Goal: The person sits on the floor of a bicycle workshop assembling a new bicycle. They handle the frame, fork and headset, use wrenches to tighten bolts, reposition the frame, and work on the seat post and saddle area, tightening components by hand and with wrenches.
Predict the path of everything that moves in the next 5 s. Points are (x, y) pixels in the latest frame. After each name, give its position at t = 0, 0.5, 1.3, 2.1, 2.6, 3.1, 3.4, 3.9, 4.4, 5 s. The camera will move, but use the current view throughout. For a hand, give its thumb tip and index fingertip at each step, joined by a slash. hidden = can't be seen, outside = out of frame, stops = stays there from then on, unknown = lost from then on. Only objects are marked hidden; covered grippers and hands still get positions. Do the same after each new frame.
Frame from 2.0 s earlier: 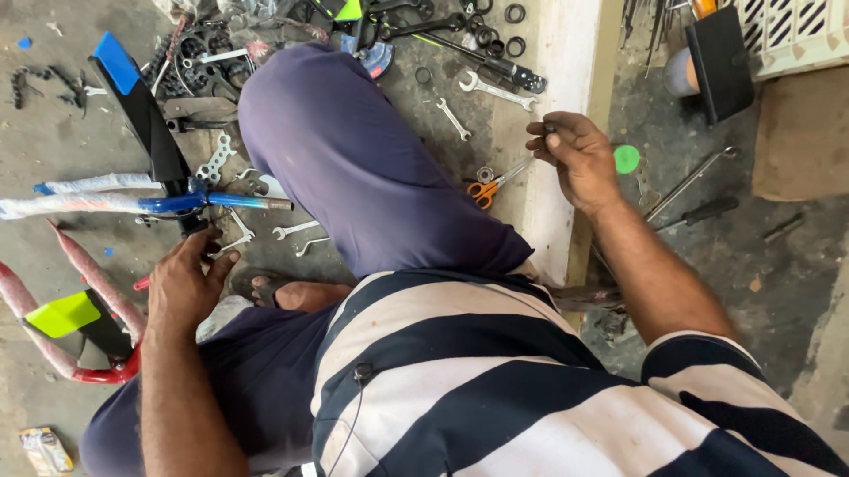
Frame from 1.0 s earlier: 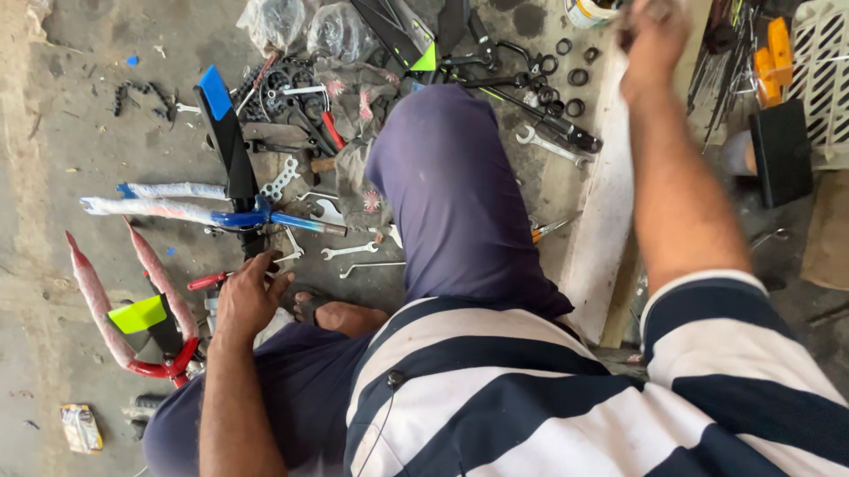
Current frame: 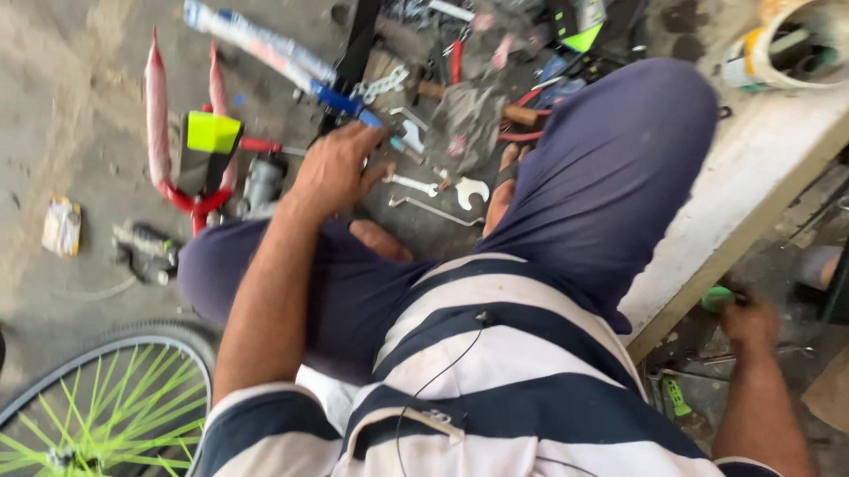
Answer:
blue bicycle fork with blue-tipped mudguard: (332, 95) (348, 108) (323, 86) (323, 86) (323, 86) (323, 86) (332, 87) (325, 49) outside (83, 295)
small bottle with green cap: (718, 299) (734, 280) (400, 119) (344, 90) (376, 75) (554, 8) (498, 84) (499, 91) (501, 57) (504, 64)
dirty grey rag: (471, 119) (471, 119) (471, 119) (448, 47) (349, 48) (530, 92) (510, 100) (528, 112) (522, 95) (526, 105)
left hand: (391, 169)/(387, 130) (376, 163)/(365, 126) (411, 158)/(383, 79) (371, 116)/(322, 57) (414, 117)/(323, 26) (433, 117)/(413, 94) (416, 110)/(384, 126) (405, 73)/(405, 91) outside (121, 280)/(133, 289)
right hand: (713, 287)/(730, 272) (699, 276)/(735, 248) (400, 171)/(395, 52) (465, 19)/(472, 0) (375, 94)/(366, 34) (506, 49)/outside (489, 100)/(487, 59) (492, 107)/(492, 71) (489, 77)/(493, 39) (492, 84)/(493, 42)

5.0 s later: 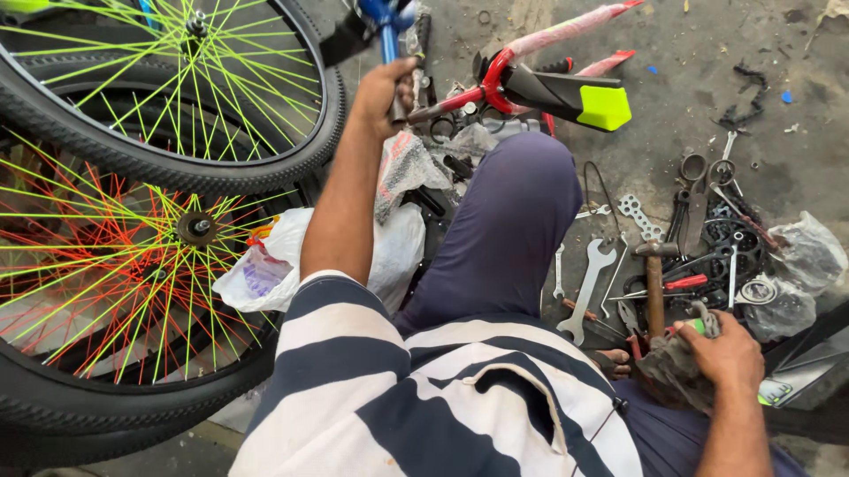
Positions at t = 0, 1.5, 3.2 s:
blue bicycle fork with blue-tipped mudguard: (382, 16) (375, 95) (375, 95)
red bicycle fork with green-tipped mudguard: (499, 82) (512, 81) (363, 85)
small bottle with green cap: (694, 327) (680, 333) (565, 276)
left hand: (417, 54)/(409, 66) (459, 134)/(450, 117) (350, 151)/(324, 125)
right hand: (676, 325)/(710, 312) (659, 329)/(690, 310) unknown

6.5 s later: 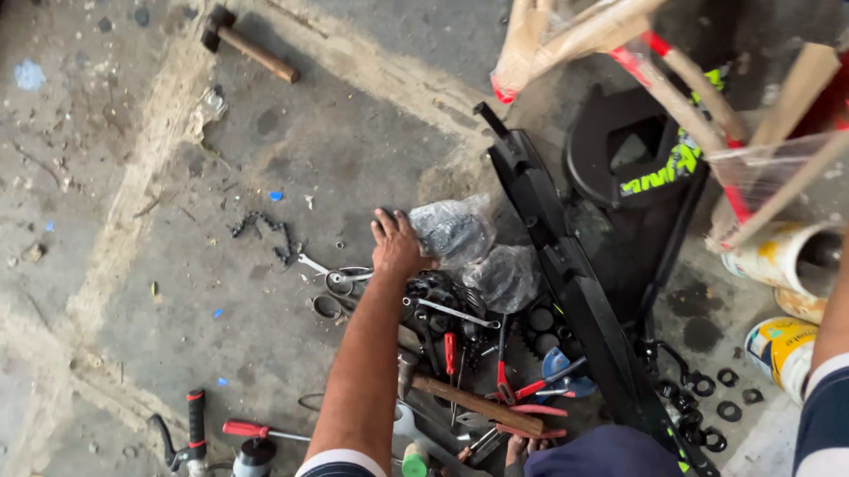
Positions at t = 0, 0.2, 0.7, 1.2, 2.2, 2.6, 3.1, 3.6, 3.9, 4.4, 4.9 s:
red bicycle frame in plastic wrap: hidden hidden hidden outside outside outside outside (402, 354) (400, 475) outside outside
left hand: (432, 262)/(396, 211) (416, 243)/(397, 208) (417, 236)/(399, 204) (416, 254)/(383, 204) outside outside outside outside outside outside outside/(188, 450)

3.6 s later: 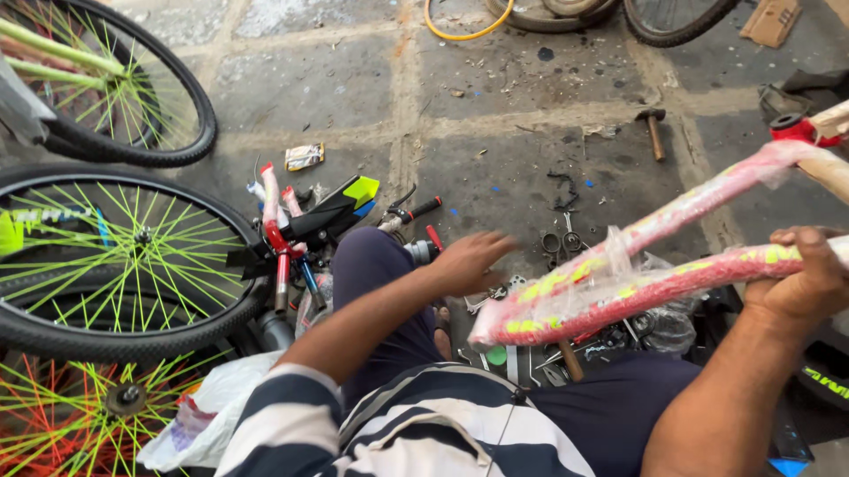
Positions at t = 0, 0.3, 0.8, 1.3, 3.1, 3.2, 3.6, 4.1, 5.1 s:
red bicycle frame in plastic wrap: (703, 252) (700, 261) (646, 211) (634, 228) (545, 250) (551, 250) (532, 219) (547, 231) (543, 227)
left hand: (504, 278)/(521, 244) (696, 163)/(683, 124) (682, 56)/(722, 67) (574, 170)/(600, 183) (491, 203)/(481, 202) (490, 202)/(486, 195) (479, 197)/(486, 169) (463, 195)/(468, 171) (453, 189)/(461, 168)
right hand: (800, 239)/(815, 248) (758, 246)/(794, 236) (624, 221)/(647, 206) (610, 207)/(641, 195) (586, 293)/(605, 268) (619, 321)/(641, 303) (749, 475)/(758, 465) (609, 460)/(617, 456) outside

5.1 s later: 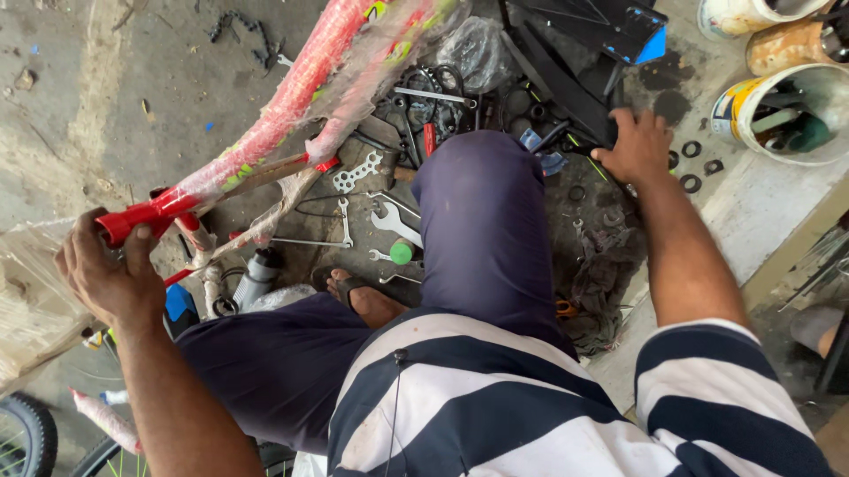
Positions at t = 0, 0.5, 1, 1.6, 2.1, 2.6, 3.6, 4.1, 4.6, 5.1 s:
red bicycle frame in plastic wrap: (252, 148) (258, 149) (250, 159) (232, 161) (144, 268) stops
long black mudguard with green tip: (564, 86) (574, 202) (624, 227) stops
silver seat clamp bolt: hidden hidden (616, 85) (604, 107) (384, 263) (356, 301) (358, 277) (356, 270) (353, 276) (340, 269)
left hand: (144, 246)/(107, 227) (146, 251)/(112, 236) (139, 261)/(108, 248) (169, 211)/(83, 201) (368, 312)/(335, 270) (357, 320)/(347, 307) (349, 298)/(343, 286) (348, 296)/(342, 288) (351, 303)/(340, 287) (330, 301)/(321, 282)
right hand: (593, 154)/(613, 114) (573, 228)/(585, 190) (592, 86)/(598, 75) (590, 108)/(601, 89) (432, 227)/(424, 216) (372, 286)/(373, 282) (373, 269)/(370, 262) (372, 257)/(365, 252) (371, 258)/(365, 256) (375, 252)/(374, 249)

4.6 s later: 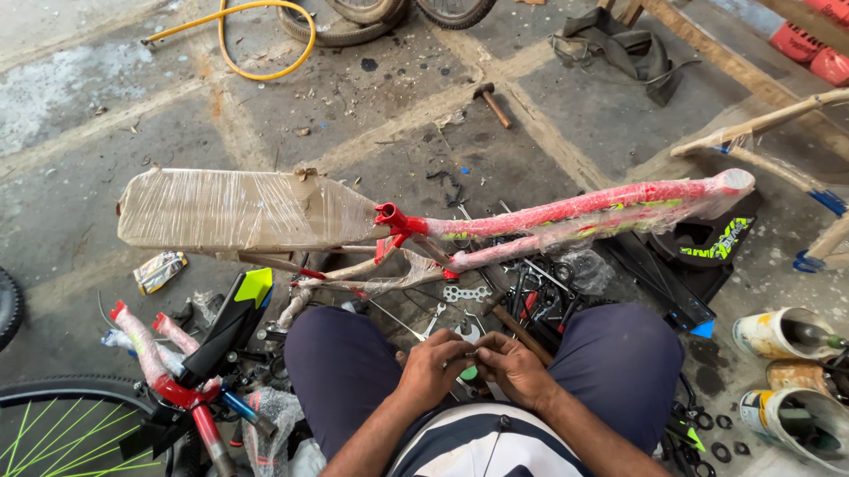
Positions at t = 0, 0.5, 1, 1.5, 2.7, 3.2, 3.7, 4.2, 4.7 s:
red bicycle frame in plastic wrap: (464, 236) (464, 236) (447, 236) (447, 233) (446, 232) (441, 233) stops
silver seat clamp bolt: (471, 351) (465, 340) (366, 204) (387, 211) (390, 214) (387, 213) (395, 211) (397, 209) (402, 208)
left hand: (469, 365)/(471, 347) (463, 351)/(468, 332) (372, 202)/(358, 185) (376, 200)/(379, 197) (376, 214)/(377, 214) (384, 207)/(381, 206) (382, 206)/(380, 204) (386, 216)/(399, 208) (389, 202)/(388, 207)
right hand: (482, 350)/(476, 347) (484, 350)/(480, 349) (471, 243)/(470, 236) (471, 217)/(468, 213) stops

